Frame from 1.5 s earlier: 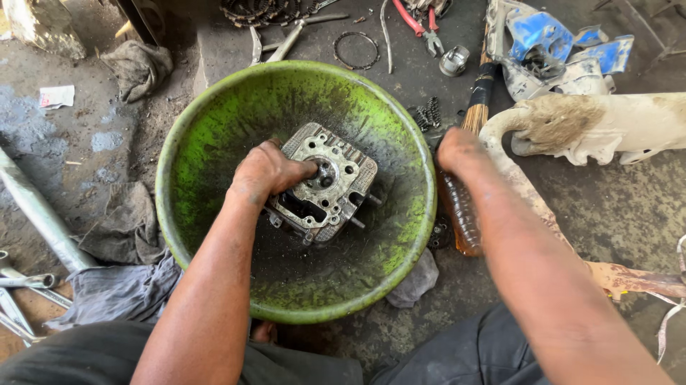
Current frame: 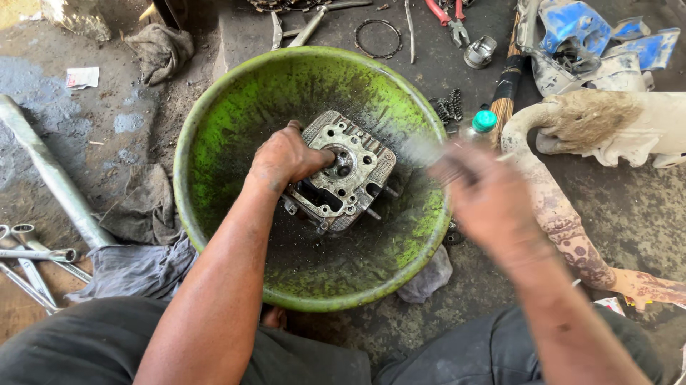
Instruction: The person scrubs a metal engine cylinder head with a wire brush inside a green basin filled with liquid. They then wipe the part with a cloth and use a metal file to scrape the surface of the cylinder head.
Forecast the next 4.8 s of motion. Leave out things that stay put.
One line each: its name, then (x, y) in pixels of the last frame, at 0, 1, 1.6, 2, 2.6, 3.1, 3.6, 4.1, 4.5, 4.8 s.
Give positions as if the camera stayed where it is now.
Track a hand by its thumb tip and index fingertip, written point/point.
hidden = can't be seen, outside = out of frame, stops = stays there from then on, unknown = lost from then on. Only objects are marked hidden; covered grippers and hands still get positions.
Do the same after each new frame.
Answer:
metal engine cylinder head: (340, 171) (352, 163) stops
flat metal file: (439, 160) (399, 179) (399, 183) (398, 183) (402, 181) (401, 184) (396, 186) (392, 186) (393, 186) (397, 183)
left hand: (326, 162)/(306, 135) (337, 156)/(295, 128) (336, 155)/(296, 126) stops
right hand: (435, 170)/(446, 150) (401, 188)/(403, 180) (401, 194)/(395, 187) (403, 188)/(404, 193) (409, 180)/(408, 181) (403, 182)/(399, 180) (406, 184)/(407, 196) (401, 190)/(395, 185) (394, 198)/(395, 181) (404, 188)/(402, 181)

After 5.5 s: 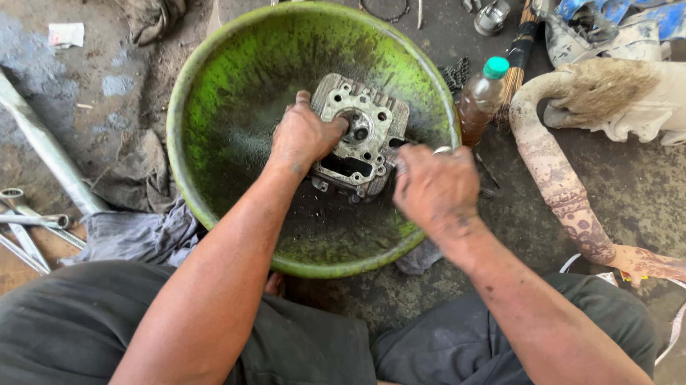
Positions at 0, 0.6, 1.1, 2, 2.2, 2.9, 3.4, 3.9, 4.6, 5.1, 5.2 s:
metal engine cylinder head: (358, 135) (356, 136) (353, 135) (353, 142) (352, 146) (352, 138) (351, 146) (349, 146) (354, 145) (358, 139) (360, 137)
flat metal file: (399, 158) (407, 156) (401, 161) (419, 59) (406, 51) hidden hidden hidden (422, 143) (403, 150) (403, 155)
plastic bottle of brown liquid with green cap: (479, 101) (479, 101) (479, 101) hidden hidden (533, 53) (590, 103) (560, 86) stops
right hand: (408, 162)/(406, 160) (414, 165)/(417, 161) (408, 170)/(410, 174) (408, 79)/(408, 70) (397, 70)/(398, 59) (551, 55)/(566, 38) (587, 80)/(613, 75) (604, 41)/(648, 28) (427, 154)/(421, 136) (407, 155)/(401, 139) (408, 163)/(404, 144)

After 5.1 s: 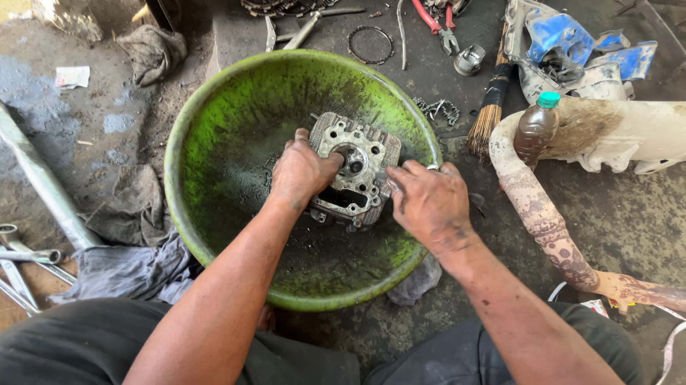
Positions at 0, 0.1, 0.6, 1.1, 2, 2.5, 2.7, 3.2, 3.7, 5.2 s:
flat metal file: (393, 183) (393, 187) (398, 188) (420, 185) (429, 185) (426, 185) (429, 178) (424, 181) (426, 178) (431, 172)
left hand: (337, 158)/(295, 130) (339, 157)/(295, 129) (337, 158)/(294, 129) (337, 157)/(293, 131) (398, 194)/(364, 129) (399, 188)/(361, 128) (398, 190)/(362, 129) (396, 186)/(360, 127) (397, 191)/(361, 128) (399, 193)/(360, 125)
right hand: (397, 188)/(391, 173) (399, 195)/(395, 177) (401, 196)/(396, 180) (413, 188)/(411, 175) (406, 182)/(404, 166) (400, 178)/(403, 164) (401, 171)/(403, 158) (401, 174)/(401, 160) (402, 171)/(399, 158) (407, 169)/(404, 159)

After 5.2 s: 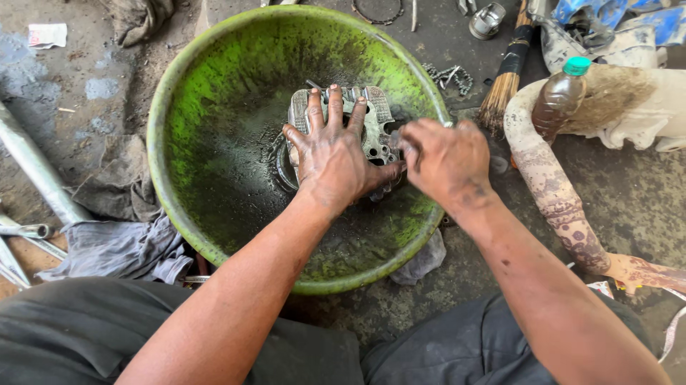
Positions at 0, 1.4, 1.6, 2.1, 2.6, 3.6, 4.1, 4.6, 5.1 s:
metal engine cylinder head: (342, 139) (341, 139) (343, 139) (344, 140) (344, 139) (342, 138) (351, 142) stops
flat metal file: (434, 151) (432, 152) (432, 149) (435, 170) (428, 143) (427, 149) (419, 157) (416, 159) (427, 165)
left hand: (399, 174)/(359, 99) (398, 175)/(356, 99) (398, 176)/(355, 98) (401, 175)/(357, 98) (400, 174)/(358, 97) (396, 176)/(357, 99) (394, 194)/(372, 104) (389, 199)/(377, 106) (387, 196)/(374, 106)
right hand: (409, 148)/(405, 137) (412, 143)/(407, 142) (415, 148)/(404, 137) (421, 145)/(409, 138) (416, 148)/(417, 126) (403, 145)/(402, 130) (407, 156)/(405, 141) (399, 165)/(405, 156) (400, 157)/(409, 154)

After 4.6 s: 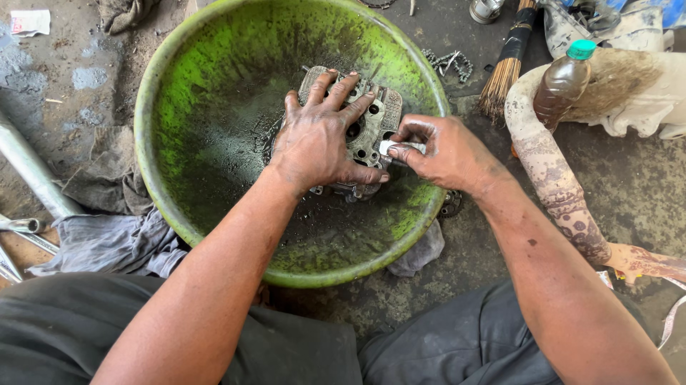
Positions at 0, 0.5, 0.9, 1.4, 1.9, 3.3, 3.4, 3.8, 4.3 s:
flat metal file: (408, 149) (420, 155) (409, 157) (424, 161) (403, 159) (418, 172) (420, 165) (421, 166) (429, 155)
left hand: (381, 190)/(368, 94) (379, 187)/(365, 95) (376, 185)/(365, 93) (375, 187)/(363, 96) (378, 181)/(362, 93) (346, 125)/(356, 90) stops

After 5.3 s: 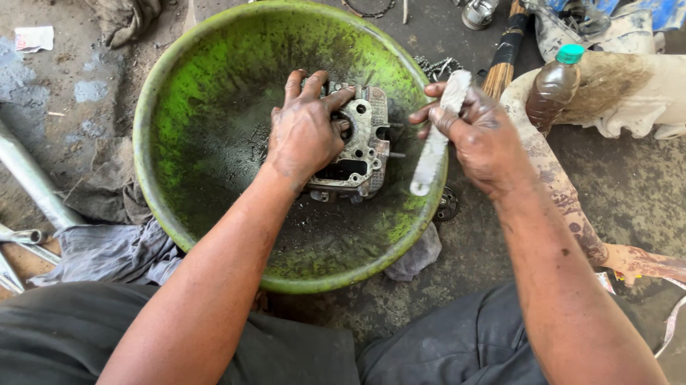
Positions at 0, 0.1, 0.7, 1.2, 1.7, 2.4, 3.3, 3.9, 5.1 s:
flat metal file: (441, 133) (416, 156) (464, 118) (435, 120) (414, 147) (411, 149) (445, 119) (429, 190) (447, 109)
left hand: (337, 129)/(351, 92) (336, 128)/(352, 91) (336, 128)/(350, 92) (334, 130)/(350, 93) (337, 129)/(352, 93) (335, 128)/(354, 91) (337, 130)/(347, 94) (337, 128)/(340, 87) (336, 132)/(333, 88)
right hand: (432, 117)/(419, 94) (411, 134)/(398, 121) (453, 124)/(451, 113) (416, 121)/(428, 110) (374, 146)/(383, 122) (380, 149)/(385, 120) (414, 110)/(430, 108) (408, 161)/(400, 151) (462, 122)/(454, 80)

